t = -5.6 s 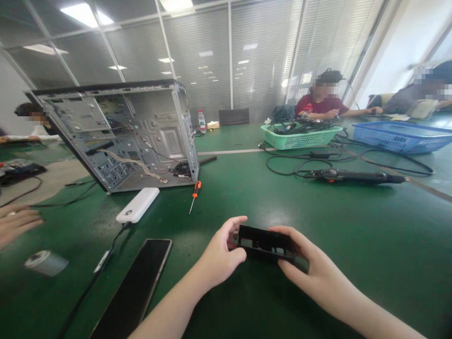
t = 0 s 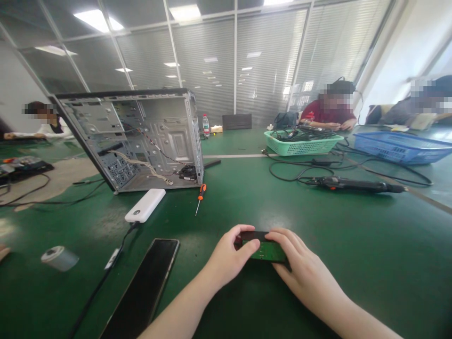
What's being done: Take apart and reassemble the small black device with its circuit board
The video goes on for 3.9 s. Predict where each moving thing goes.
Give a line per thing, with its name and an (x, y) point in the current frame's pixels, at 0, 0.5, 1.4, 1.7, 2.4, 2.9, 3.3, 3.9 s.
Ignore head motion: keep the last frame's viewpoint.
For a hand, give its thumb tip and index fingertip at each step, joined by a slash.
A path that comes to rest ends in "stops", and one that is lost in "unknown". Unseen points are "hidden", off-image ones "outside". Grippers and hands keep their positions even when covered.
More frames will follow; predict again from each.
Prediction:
green circuit board with display: (265, 250) (263, 241) (247, 242) (246, 240) (265, 234) (266, 245) (267, 236) (264, 244)
left hand: (255, 239)/(255, 229) (260, 235)/(254, 229) (240, 223)/(246, 257) (240, 220)/(248, 248) (263, 242)/(254, 225) (272, 259)/(256, 235) (266, 250)/(258, 246) (262, 263)/(253, 238)
right hand: (278, 255)/(265, 240) (276, 249)/(275, 241) (273, 244)/(278, 269) (275, 238)/(271, 256) (286, 255)/(278, 239) (283, 262)/(277, 247) (281, 249)/(277, 240) (273, 251)/(264, 227)

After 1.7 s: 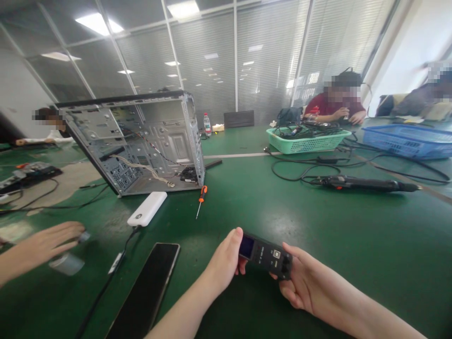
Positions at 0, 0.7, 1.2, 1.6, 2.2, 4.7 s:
green circuit board with display: (246, 246) (265, 240) (267, 253) (268, 243) (265, 250) hidden
left hand: (239, 226)/(249, 254) (263, 249)/(255, 230) (272, 268)/(256, 242) (267, 258)/(258, 252) (263, 269)/(254, 243) (255, 261)/(258, 238)
right hand: (276, 244)/(272, 263) (287, 263)/(279, 246) (284, 270)/(277, 254) (281, 257)/(278, 246) (274, 258)/(265, 232) unknown

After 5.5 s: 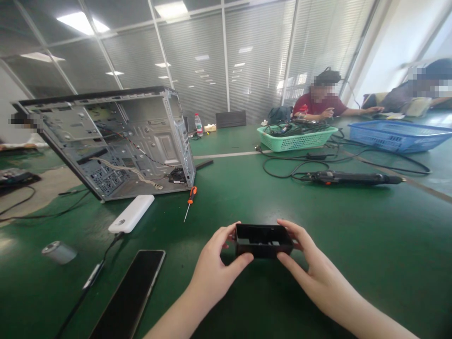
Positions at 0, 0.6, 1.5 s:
small black device casing: (263, 241) (260, 250) (262, 240)
left hand: (245, 253)/(241, 225) (241, 236)/(241, 244) (243, 245)/(239, 225)
right hand: (281, 249)/(275, 227) (278, 244)/(269, 274) (285, 242)/(276, 225)

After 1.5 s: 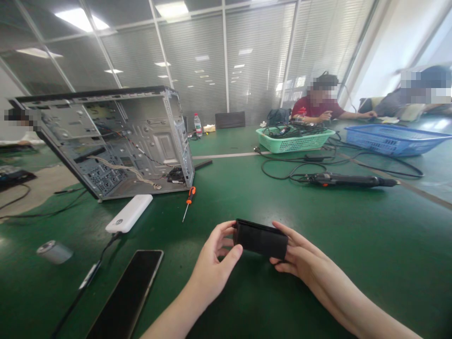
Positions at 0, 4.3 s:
left hand: (241, 246)/(237, 225) (239, 259)/(246, 246)

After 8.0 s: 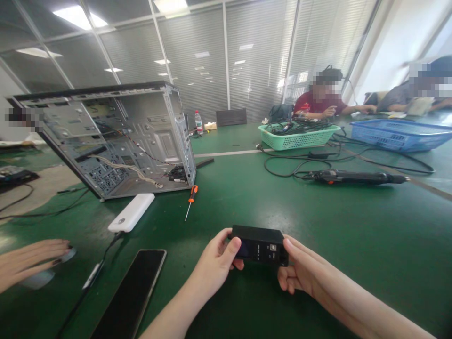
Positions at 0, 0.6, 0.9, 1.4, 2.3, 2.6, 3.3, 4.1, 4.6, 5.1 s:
small black device casing: (258, 246) (260, 249) (261, 245) (260, 243) (249, 255) (243, 253) (251, 250) (259, 250) (259, 250) (262, 243)
green circuit board with display: (246, 250) (258, 252) (266, 245) (259, 236) (255, 253) (248, 249) (282, 230) hidden hidden hidden
left hand: (242, 235)/(244, 238) (233, 261)/(252, 240) (245, 257)/(249, 230) (249, 254)/(239, 229) (255, 266)/(252, 245) (254, 267)/(250, 244) (252, 263)/(250, 241) (247, 266)/(248, 241) (249, 265)/(249, 242) (252, 262)/(249, 240)
right hand: (278, 238)/(268, 242) (288, 263)/(274, 242) (279, 254)/(272, 234) (280, 248)/(270, 236) (255, 258)/(244, 241) (253, 250)/(246, 244) (282, 207)/(266, 218) unknown

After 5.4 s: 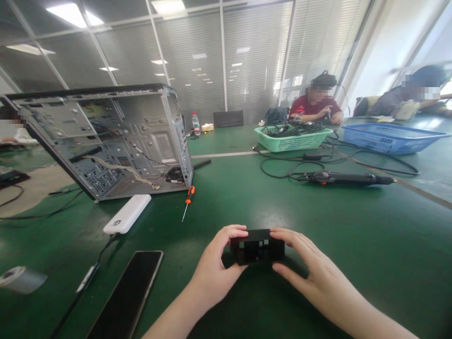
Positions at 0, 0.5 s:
small black device casing: (257, 247) (260, 269)
left hand: (246, 262)/(248, 239) (236, 236)/(241, 254)
right hand: (279, 259)/(271, 236) (283, 252)/(280, 285)

